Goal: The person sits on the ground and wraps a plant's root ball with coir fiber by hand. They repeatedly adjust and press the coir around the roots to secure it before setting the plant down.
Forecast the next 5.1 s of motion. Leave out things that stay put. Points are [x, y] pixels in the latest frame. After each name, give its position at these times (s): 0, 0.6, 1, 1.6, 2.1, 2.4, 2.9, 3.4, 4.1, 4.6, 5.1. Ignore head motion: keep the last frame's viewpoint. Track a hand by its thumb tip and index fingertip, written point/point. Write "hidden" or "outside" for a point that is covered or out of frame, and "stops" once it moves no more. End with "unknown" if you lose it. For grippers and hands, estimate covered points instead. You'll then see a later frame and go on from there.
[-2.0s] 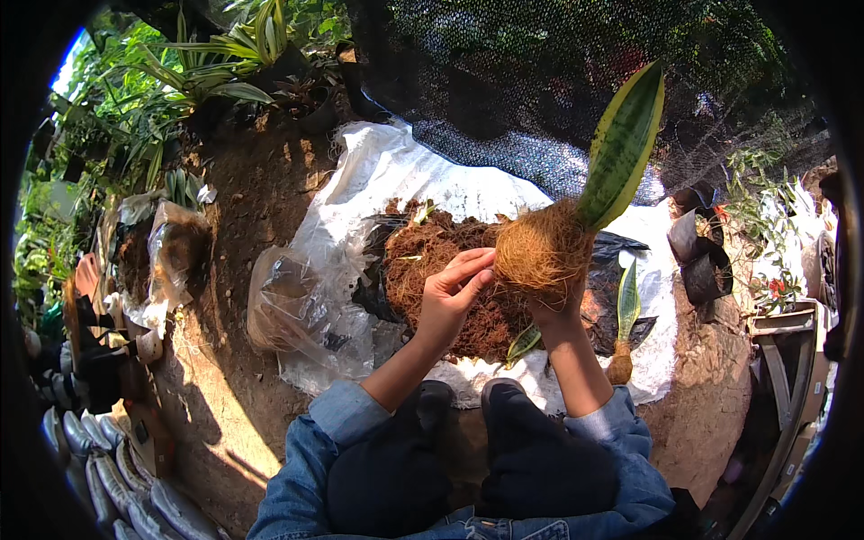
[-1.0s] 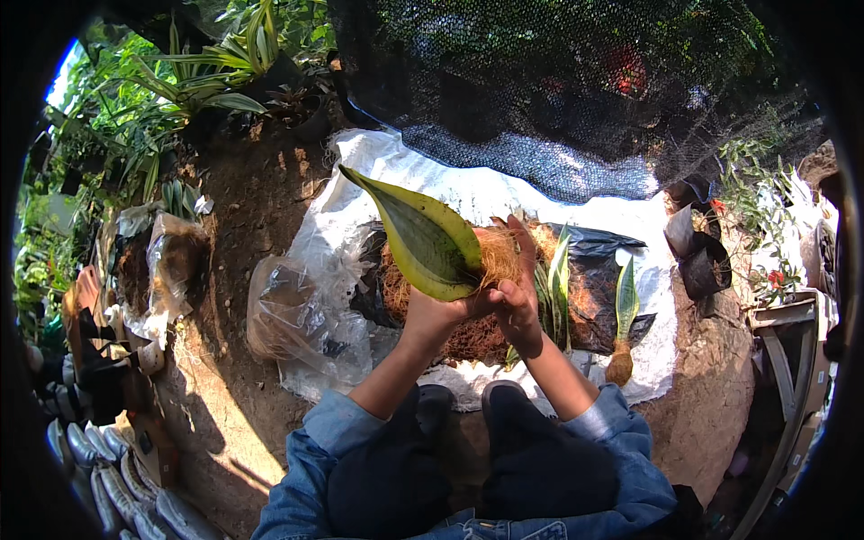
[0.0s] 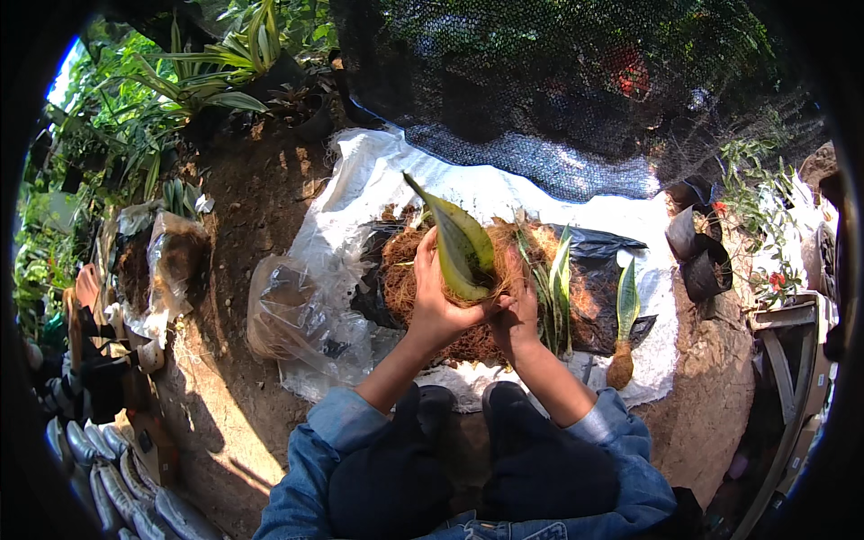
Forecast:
snake plant with coir-wrapped root ball: [474, 265] [456, 262] [456, 276] [456, 280] [417, 264] [427, 280] [445, 287] [497, 269] [489, 272] [464, 273] [426, 257]
left hand: [503, 303]/[470, 253] [488, 291]/[466, 268] [492, 323]/[471, 263] [499, 318]/[495, 266] [449, 262]/[445, 251] [477, 288]/[461, 264] [495, 317]/[486, 282] [476, 328]/[464, 223] [502, 310]/[494, 276] [496, 307]/[493, 277] [456, 276]/[454, 259]
right hand: [508, 258]/[495, 246] [534, 282]/[514, 238] [492, 264]/[467, 242] [477, 286]/[507, 228] [529, 267]/[510, 231] [521, 261]/[472, 238] [482, 384]/[476, 242] [470, 310]/[484, 254] [468, 290]/[516, 225] [463, 333]/[525, 215] [477, 286]/[476, 257]

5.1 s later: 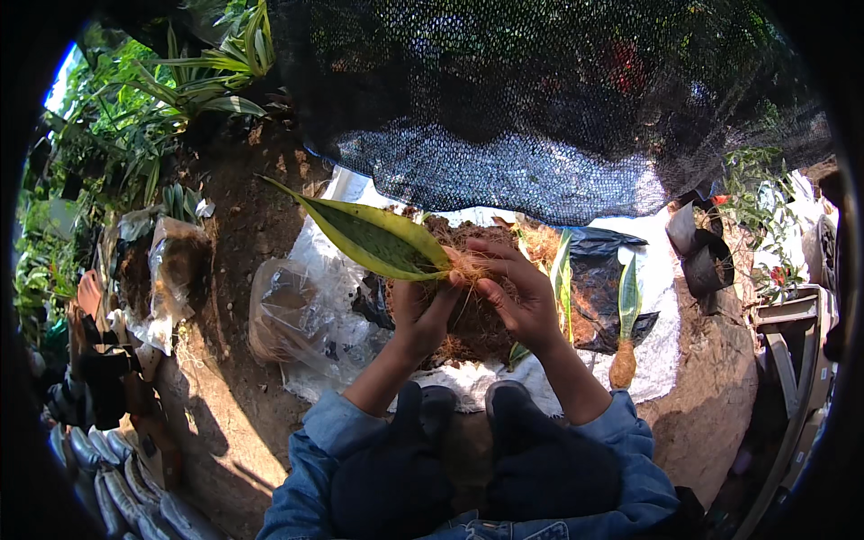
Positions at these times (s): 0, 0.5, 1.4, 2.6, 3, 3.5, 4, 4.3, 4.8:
snake plant with coir-wrapped root ball: [425, 259] [410, 258] [449, 278] [478, 268] [505, 250] [486, 237] [504, 220] [505, 231] [475, 230]
left hand: [455, 277]/[453, 260] [439, 266]/[445, 257] [470, 302]/[475, 285] [523, 307]/[507, 272] [533, 316]/[481, 207] [525, 305]/[452, 237] [465, 236]/[481, 213] [463, 231]/[491, 213] [432, 244]/[445, 206]
right hand: [477, 287]/[475, 258] [472, 313]/[461, 295] [472, 356]/[457, 262] [512, 259]/[475, 259] [532, 250]/[493, 252] [524, 233]/[470, 227] [533, 228]/[481, 218] [527, 230]/[483, 219] [561, 227]/[494, 217]

